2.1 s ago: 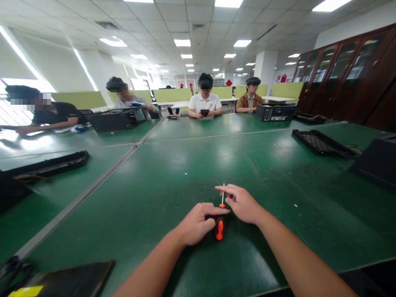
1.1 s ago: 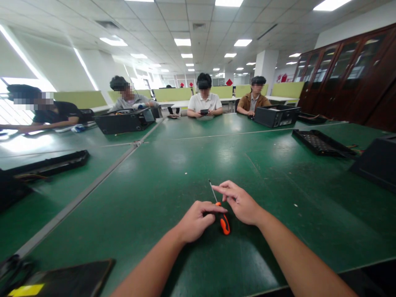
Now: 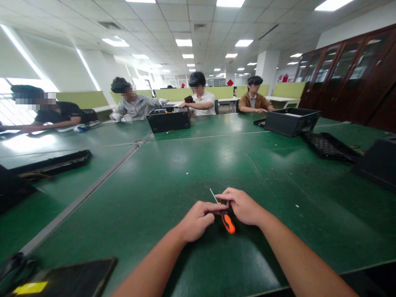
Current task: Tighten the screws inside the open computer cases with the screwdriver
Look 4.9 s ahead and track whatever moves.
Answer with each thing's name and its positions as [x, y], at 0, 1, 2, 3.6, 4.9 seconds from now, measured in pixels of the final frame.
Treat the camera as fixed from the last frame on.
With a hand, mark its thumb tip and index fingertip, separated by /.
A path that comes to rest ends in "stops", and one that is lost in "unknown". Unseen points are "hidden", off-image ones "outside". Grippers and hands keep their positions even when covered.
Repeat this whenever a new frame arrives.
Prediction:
orange and black screwdriver: [224, 213] [222, 214] [210, 196] hidden [338, 245]
open black computer case with black-labelled power supply: [380, 163] [380, 163] [380, 163] [238, 203] [222, 196]
black CPU cooler fan: hidden hidden hidden [254, 173] [215, 196]
left hand: [212, 221]/[229, 208] [212, 223]/[231, 211] [211, 196]/[209, 191] [188, 165]/[186, 175] [206, 212]/[224, 191]
right hand: [231, 203]/[213, 200] [232, 203]/[214, 199] [220, 206]/[219, 207] unknown

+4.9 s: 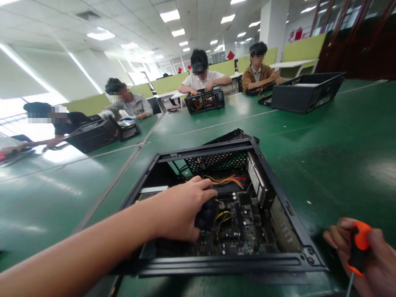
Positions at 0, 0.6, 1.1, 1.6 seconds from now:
orange and black screwdriver: [357, 254] [356, 257] [362, 262] [362, 261]
black CPU cooler fan: [205, 211] [209, 191] [206, 225] [204, 220]
left hand: [198, 229]/[218, 200] [201, 209]/[221, 177] [202, 250]/[211, 212] [195, 244]/[209, 207]
right hand: [366, 230]/[343, 227] [364, 234]/[341, 232] [371, 238]/[346, 236] [375, 239]/[349, 238]

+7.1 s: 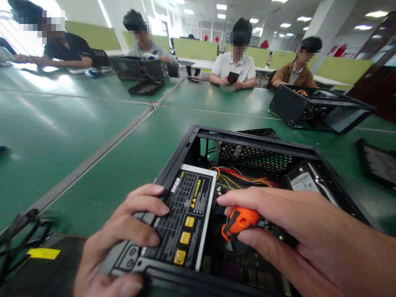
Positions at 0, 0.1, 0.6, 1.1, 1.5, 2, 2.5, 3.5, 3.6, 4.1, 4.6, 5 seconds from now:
orange and black screwdriver: [238, 223] [238, 222] [242, 208] [230, 174] [230, 172] [225, 178] hidden [270, 223] [239, 204] [237, 188] [332, 192] [307, 211]
open black computer case with black-labelled power supply: [247, 219] [248, 218] [248, 219] [245, 220] [244, 218] [247, 222] [313, 264] hidden hidden [48, 142] outside outside
left hand: [141, 278]/[149, 248] [140, 276]/[152, 249] [140, 278]/[152, 249] [140, 279]/[153, 249] [137, 281]/[151, 249] [140, 276]/[153, 245] [187, 238]/[183, 224] [262, 203]/[235, 198] [252, 180]/[221, 194] [146, 139]/[130, 119] [257, 194]/[253, 180] [279, 242]/[271, 234]
right hand: [248, 230]/[219, 213] [248, 232]/[220, 212] [251, 206]/[221, 179] [239, 177]/[228, 165] [234, 175]/[224, 163] [227, 181]/[210, 160] unknown

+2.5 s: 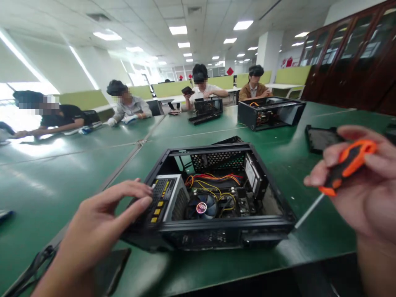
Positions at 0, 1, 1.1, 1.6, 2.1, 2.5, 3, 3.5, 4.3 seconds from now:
orange and black screwdriver: [337, 176] [224, 203] [203, 197] [202, 186] [257, 170] [247, 187] [238, 178] stops
open black computer case with black-labelled power supply: [207, 200] [166, 200] [146, 195] [80, 180] [39, 197] stops
left hand: [149, 205]/[149, 203] [205, 187]/[195, 191] [196, 175]/[185, 191] [133, 170]/[122, 160] [217, 187]/[215, 179] [241, 218]/[238, 215] [217, 190]/[216, 197] [222, 194]/[219, 200] [223, 195]/[219, 202]
right hand: [347, 159]/[340, 140] [218, 223]/[219, 178] [193, 217]/[199, 174] [194, 201]/[194, 169] [250, 166]/[244, 159] [249, 170]/[240, 168] [246, 165]/[240, 170] stops

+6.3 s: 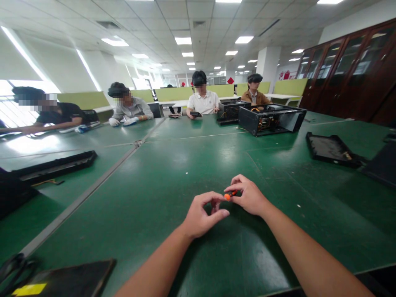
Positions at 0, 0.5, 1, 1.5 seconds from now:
orange and black screwdriver: [231, 196] [231, 189] [223, 192] [223, 204]
left hand: [228, 212]/[227, 203] [239, 236]/[237, 200] [217, 202]/[218, 192] [213, 202]/[221, 187]
right hand: [229, 198]/[225, 193] [232, 190]/[230, 167] [225, 200]/[222, 194] [220, 203]/[220, 206]

